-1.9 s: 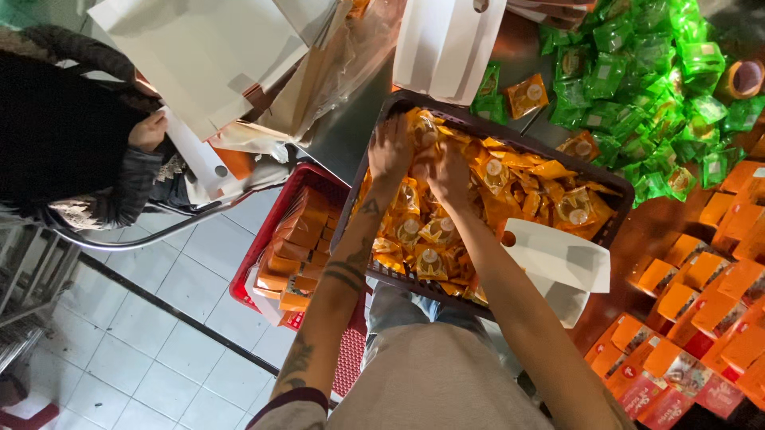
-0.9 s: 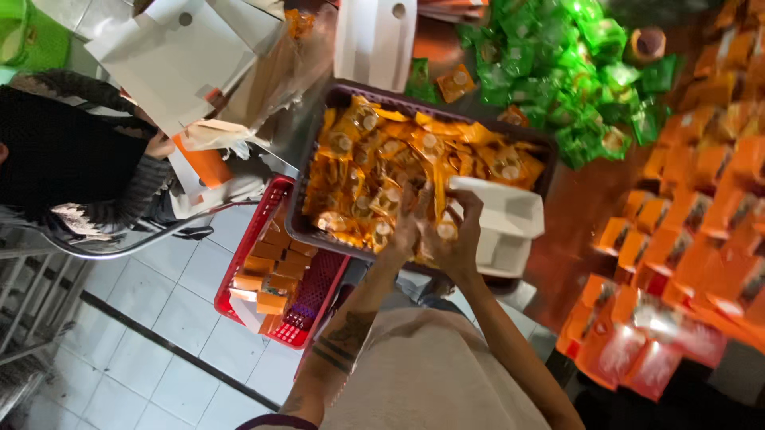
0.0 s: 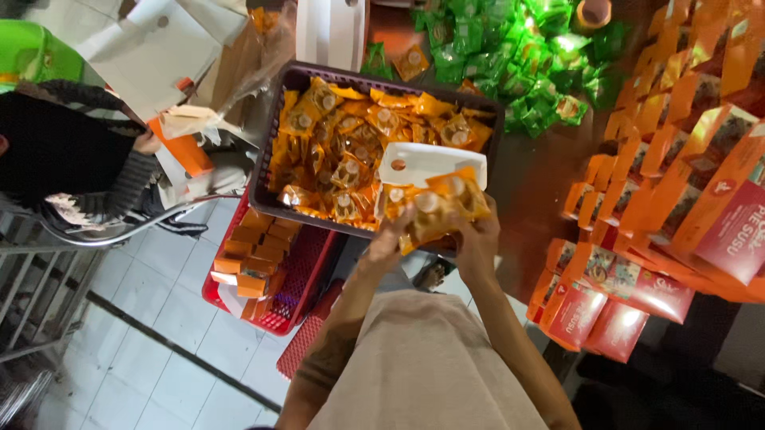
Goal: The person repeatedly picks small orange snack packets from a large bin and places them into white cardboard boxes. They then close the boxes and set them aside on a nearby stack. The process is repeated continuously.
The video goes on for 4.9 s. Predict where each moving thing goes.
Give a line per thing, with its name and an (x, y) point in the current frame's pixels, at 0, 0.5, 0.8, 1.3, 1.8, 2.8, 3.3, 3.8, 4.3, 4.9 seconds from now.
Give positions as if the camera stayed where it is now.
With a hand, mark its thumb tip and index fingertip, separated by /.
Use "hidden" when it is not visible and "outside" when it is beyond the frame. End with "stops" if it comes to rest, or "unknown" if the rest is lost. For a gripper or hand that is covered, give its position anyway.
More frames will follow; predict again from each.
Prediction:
bunch of orange snack packets: (435, 207) (424, 169) (410, 165) (409, 186) (422, 208) (414, 216) (402, 207) stops
bunch of orange snack packets: hidden hidden hidden hidden hidden hidden hidden (358, 120) (343, 140) (351, 133)
left hand: (389, 187)/(415, 191) (377, 141)/(400, 171) (398, 125)/(405, 131) (418, 159)/(412, 159) (407, 200)/(377, 183) (428, 235)/(419, 207) (398, 154)/(400, 125) (364, 122)/(358, 113) (348, 135)/(335, 134) (363, 129)/(348, 122)
right hand: (454, 214)/(467, 197) (458, 183)/(468, 180) (442, 176)/(442, 166) (413, 189)/(425, 189) (440, 217)/(453, 209) (432, 230)/(431, 213) (437, 126)/(452, 110) (379, 87)/(388, 83) (376, 114)/(380, 88) (375, 106)/(368, 96)

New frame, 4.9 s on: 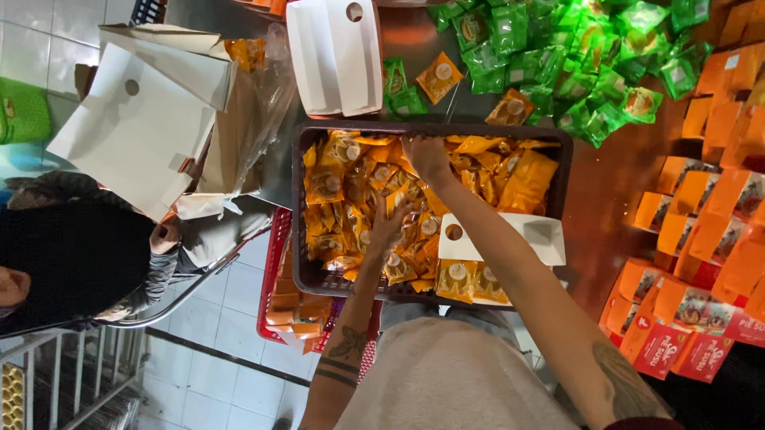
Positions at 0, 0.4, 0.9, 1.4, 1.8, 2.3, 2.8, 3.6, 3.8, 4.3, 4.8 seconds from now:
orange snack box with white interior: (498, 257) (498, 257) (498, 257) (498, 257) (498, 257) (498, 257) (498, 257) (499, 259) (502, 260) (507, 271) (502, 284)
bunch of orange snack packets: (398, 203) (383, 199) (458, 239) (535, 301) (566, 326) (552, 322) (504, 289) (530, 280) (529, 284) (529, 284) hidden
left hand: (415, 204)/(392, 188) (399, 206)/(372, 194) (428, 222)/(453, 212) (518, 304)/(546, 279) (528, 324)/(550, 293) (548, 292)/(579, 315) (512, 298)/(502, 287) (460, 251)/(442, 224) (460, 248)/(447, 223) (460, 268)/(445, 241) (461, 292)/(454, 264)
right hand: (416, 154)/(404, 141) (419, 153)/(421, 148) (488, 258)/(489, 265) (544, 325)/(565, 295) (622, 341)/(641, 316) (555, 325)/(564, 304) (502, 322)/(532, 287) (526, 289)/(553, 276) (532, 290)/(551, 276) (543, 309)/(550, 292) (565, 297)/(562, 280)

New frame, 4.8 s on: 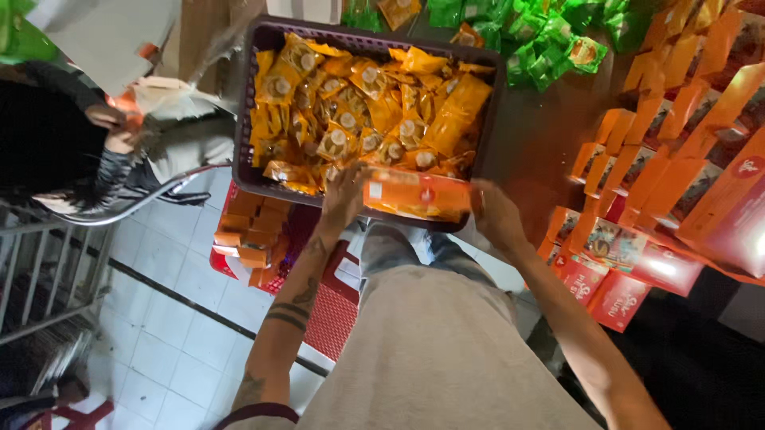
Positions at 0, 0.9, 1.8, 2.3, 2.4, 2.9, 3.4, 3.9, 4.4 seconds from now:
orange snack box with white interior: (417, 195) (409, 190) (359, 208) (358, 190) (351, 183) (360, 175) (444, 163) (472, 169) (462, 188)
left hand: (374, 192)/(369, 161) (367, 173)/(361, 168) (309, 187)/(314, 192) (301, 176)/(311, 176) (307, 180)/(314, 171) (313, 165)/(356, 170) (403, 167)/(401, 140) (461, 178)/(456, 151) (485, 195)/(460, 184)
right hand: (474, 212)/(469, 189) (423, 230)/(427, 193) (363, 248)/(361, 215) (363, 240)/(362, 189) (347, 233)/(356, 186) (328, 233)/(356, 186) (419, 219)/(459, 182) (462, 248)/(496, 177) (482, 279)/(498, 204)

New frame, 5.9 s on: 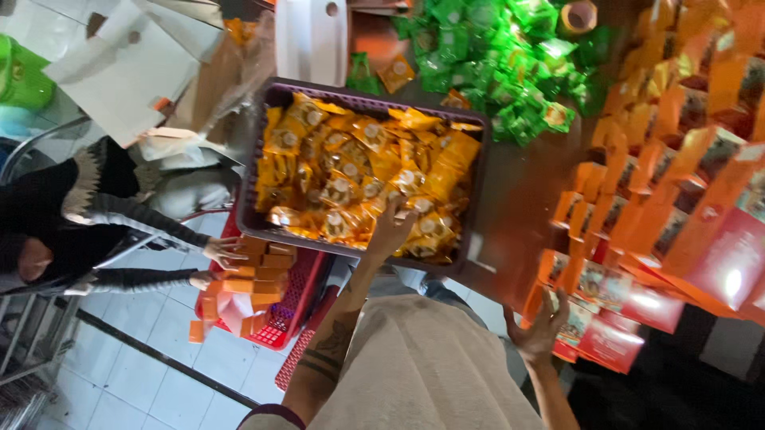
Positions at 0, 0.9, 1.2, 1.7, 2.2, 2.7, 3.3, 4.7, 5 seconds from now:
orange snack box with white interior: (312, 42) (312, 42) (300, 31) (366, 103) (451, 232) (494, 204) (352, 212) (344, 208) (344, 208)
bunch of orange snack packets: hidden hidden hidden hidden hidden hidden hidden (327, 176) (303, 177)
left hand: (418, 218)/(408, 202) (361, 70)/(349, 69) (302, 35)/(307, 39) (363, 130)/(358, 120) (447, 231)/(440, 216) (375, 250)/(364, 245) (328, 207)/(311, 194) (310, 157)/(302, 168) (269, 144)/(268, 160)
right hand: (504, 313)/(544, 294) (435, 311)/(464, 317) (436, 308)/(464, 307) (406, 244)/(457, 220) (506, 227)/(498, 238) (526, 239)/(528, 222) (423, 171)/(461, 158) (302, 182)/(309, 143) (333, 126)/(340, 121)

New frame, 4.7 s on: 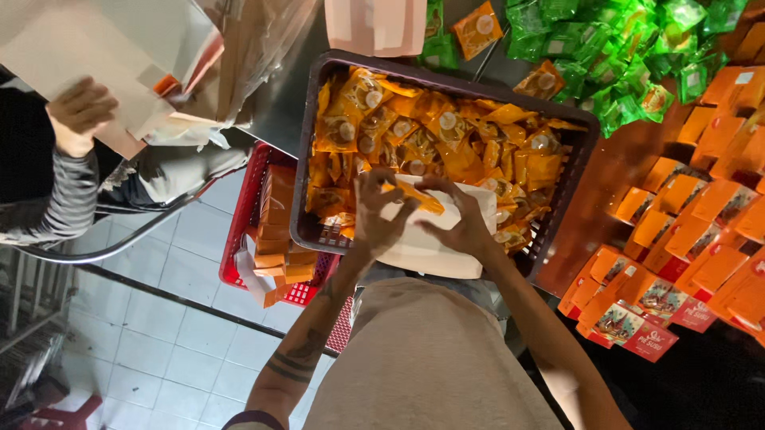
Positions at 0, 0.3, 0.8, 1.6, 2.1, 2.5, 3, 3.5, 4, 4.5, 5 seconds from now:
orange snack box with white interior: (433, 229) (433, 229) (433, 229) (433, 229) (425, 223) (423, 203) (364, 189) stops
bunch of orange snack packets: (414, 196) (380, 192) (374, 195) (486, 246) (438, 249) (384, 222) (336, 217) stops
bunch of orange snack packets: hidden hidden hidden hidden hidden hidden hidden hidden (491, 208) (455, 236) (381, 203)
left hand: (421, 205)/(406, 211) (364, 179)/(361, 197) (350, 182)/(343, 173) (479, 262)/(477, 239) (382, 246)/(374, 244) (373, 241)/(367, 235) (359, 225)/(329, 213) (457, 266)/(483, 253) (461, 243)/(456, 236) (438, 239)/(435, 230) (354, 226)/(311, 211)
right hand: (412, 236)/(420, 187) (435, 145)/(439, 133) (439, 132)/(446, 121) (519, 273)/(517, 246) (443, 267)/(455, 259) (382, 252)/(404, 229) (460, 255)/(496, 237) (508, 217)/(523, 210) (496, 223)/(513, 208) (479, 251)/(472, 233) (370, 217)/(390, 199)

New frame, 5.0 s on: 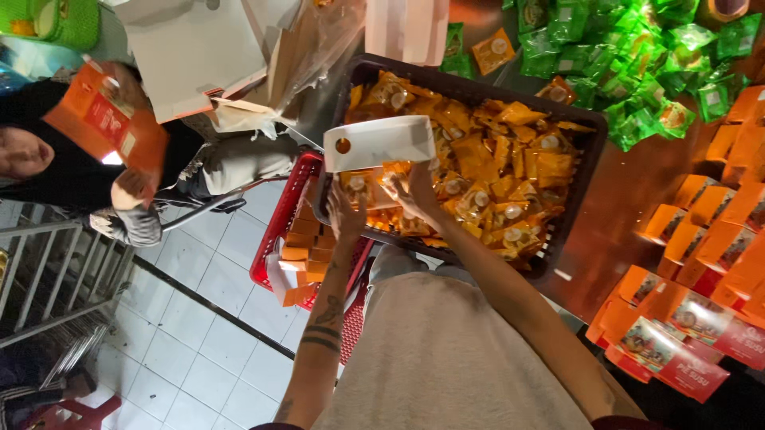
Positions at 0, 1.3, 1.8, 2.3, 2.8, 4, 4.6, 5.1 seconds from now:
bunch of orange snack packets: (396, 177) (382, 191) stops
bunch of orange snack packets: hidden (521, 213) (486, 226) (483, 207) (481, 209) (396, 196) (397, 193) (404, 191)
left hand: (368, 192)/(332, 172) (523, 215)/(514, 204) (460, 211)/(463, 216) (464, 198)/(470, 203) (466, 218)/(459, 202) (359, 202)/(329, 190) (360, 199)/(327, 189) (351, 183)/(320, 184)
right hand: (382, 179)/(403, 172) (538, 244)/(538, 233) (523, 224)/(523, 221) (515, 218)/(515, 212) (481, 214)/(491, 212) (400, 204)/(415, 176) (408, 196)/(402, 177) (426, 189)/(423, 177)

